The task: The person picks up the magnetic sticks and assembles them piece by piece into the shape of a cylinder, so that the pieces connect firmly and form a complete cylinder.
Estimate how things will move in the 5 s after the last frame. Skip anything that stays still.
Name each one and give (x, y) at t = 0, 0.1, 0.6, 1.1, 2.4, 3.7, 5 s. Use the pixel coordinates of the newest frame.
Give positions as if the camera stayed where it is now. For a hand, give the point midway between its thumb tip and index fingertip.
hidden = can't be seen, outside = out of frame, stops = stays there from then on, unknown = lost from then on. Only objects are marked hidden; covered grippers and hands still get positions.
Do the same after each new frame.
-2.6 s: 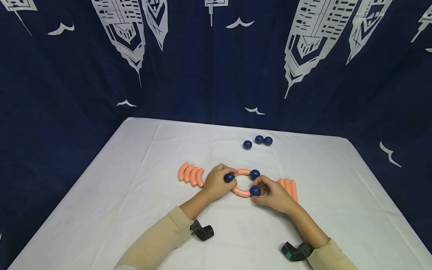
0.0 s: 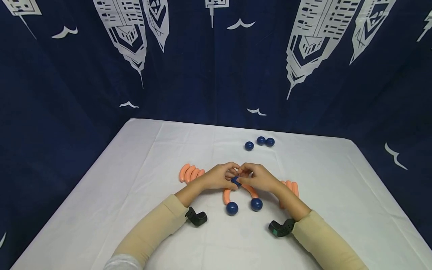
dark blue magnetic ball: (236, 181) (236, 181) (238, 181) (246, 177) (258, 181) (258, 182) (254, 187)
dark blue magnetic ball: (257, 204) (256, 206) (256, 205) (255, 205) (235, 194) (234, 194) (227, 196)
dark blue magnetic ball: (232, 208) (231, 208) (231, 209) (230, 198) (231, 174) stops
curved orange magnetic stick: (251, 191) (252, 192) (253, 194) (257, 191) (250, 196) (249, 196) (242, 200)
curved orange magnetic stick: (226, 196) (227, 196) (226, 197) (233, 183) (245, 174) stops
curved orange magnetic stick: (200, 173) (200, 173) (200, 173) hidden (201, 180) (221, 178) (222, 179)
left hand: (244, 179) (245, 179) (240, 179) (223, 170) (207, 173) (225, 180) (230, 178)
right hand: (242, 178) (241, 179) (238, 182) (247, 178) (260, 180) (260, 181) (255, 188)

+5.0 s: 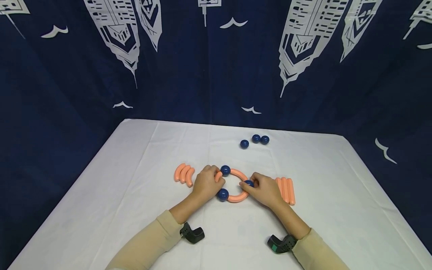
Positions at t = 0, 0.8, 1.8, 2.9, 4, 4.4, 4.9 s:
dark blue magnetic ball: (249, 184) (247, 183) (250, 175) (247, 172) stops
dark blue magnetic ball: (223, 194) (223, 193) (232, 192) (237, 194) stops
curved orange magnetic stick: (238, 198) (237, 197) (245, 191) (247, 189) stops
curved orange magnetic stick: (218, 177) (217, 176) (222, 183) (224, 189) stops
right hand: (250, 185) (248, 182) (253, 174) (252, 174) (258, 176) (283, 179) (298, 185)

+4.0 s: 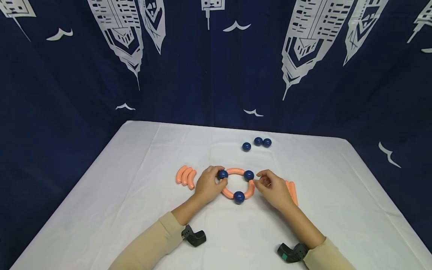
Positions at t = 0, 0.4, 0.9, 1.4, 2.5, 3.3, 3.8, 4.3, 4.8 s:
straight orange magnetic stick: (294, 193) (293, 193) (293, 194) (294, 191) (294, 190) (257, 183) (248, 182) (244, 183) (244, 185)
right hand: (260, 179) (285, 182) (301, 189) (299, 191) (297, 185) (261, 179) (252, 179) (249, 183) (247, 184)

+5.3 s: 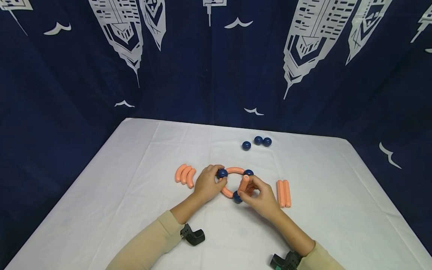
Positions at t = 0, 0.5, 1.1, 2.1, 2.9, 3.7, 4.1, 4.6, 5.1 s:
dark blue magnetic ball: (248, 173) (248, 173) (248, 173) (249, 174) (253, 180) (247, 186) stops
dark blue magnetic ball: (237, 197) (237, 197) (238, 198) (238, 197) (227, 189) (219, 180) stops
dark blue magnetic ball: (222, 173) (222, 174) (223, 174) (222, 174) (230, 167) (236, 165) stops
curved orange magnetic stick: hidden hidden hidden (250, 192) (243, 194) (231, 192) stops
curved orange magnetic stick: (235, 170) (235, 170) (235, 170) (235, 171) (244, 170) (245, 173) stops
curved orange magnetic stick: (226, 192) (226, 192) (226, 192) (221, 182) (223, 172) (228, 166) stops
straight orange magnetic stick: (243, 184) (243, 184) (244, 185) (244, 185) (232, 178) (222, 170) stops
left hand: (230, 173) (229, 173) (228, 170) (248, 195) (236, 188) (228, 177) stops
right hand: (245, 189) (243, 195) (250, 191) (250, 172) (254, 178) (249, 186) (248, 188) (260, 184) (289, 185)

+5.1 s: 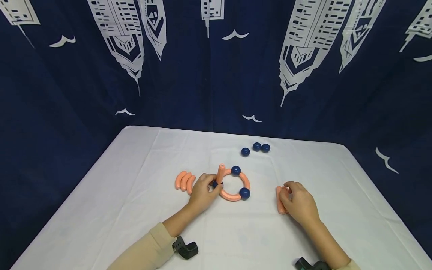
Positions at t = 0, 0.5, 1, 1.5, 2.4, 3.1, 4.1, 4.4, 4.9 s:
straight orange magnetic stick: (286, 196) (289, 194) (289, 191) (281, 190) (258, 180) (249, 180) stops
right hand: (288, 190) (292, 191) (293, 189) (282, 182) (262, 176) (253, 176) (249, 189) stops

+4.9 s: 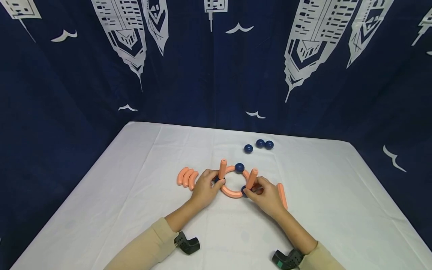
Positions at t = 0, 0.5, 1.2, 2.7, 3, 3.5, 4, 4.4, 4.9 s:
dark blue magnetic ball: (245, 191) (244, 194) (234, 198) (226, 197) (223, 197) (220, 193) (215, 189) stops
dark blue magnetic ball: (219, 180) (222, 178) (224, 173) (224, 172) (225, 174) (229, 171) (233, 173) stops
dark blue magnetic ball: (240, 168) (245, 171) (251, 179) (248, 184) (248, 187) (248, 190) (244, 195) stops
curved orange magnetic stick: (231, 194) (230, 193) (224, 191) (218, 180) (218, 181) (219, 177) (224, 175) stops
curved orange magnetic stick: (246, 175) (249, 178) (245, 194) (242, 198) (239, 201) (235, 200) (229, 200) stops
curved orange magnetic stick: (229, 169) (234, 170) (239, 172) (238, 174) (238, 176) (242, 177) (243, 181) stops
straight orange magnetic stick: (222, 169) (225, 168) (228, 163) (227, 161) (227, 163) (232, 161) (237, 161) stops
straight orange magnetic stick: (252, 179) (251, 183) (240, 187) (230, 187) (227, 188) (223, 184) (218, 179) stops
left hand: (229, 177) (231, 176) (233, 170) (237, 196) (234, 197) (230, 191) (225, 185) stops
right hand: (251, 188) (249, 192) (239, 198) (254, 186) (252, 187) (252, 190) (248, 195) (254, 190) (279, 186)

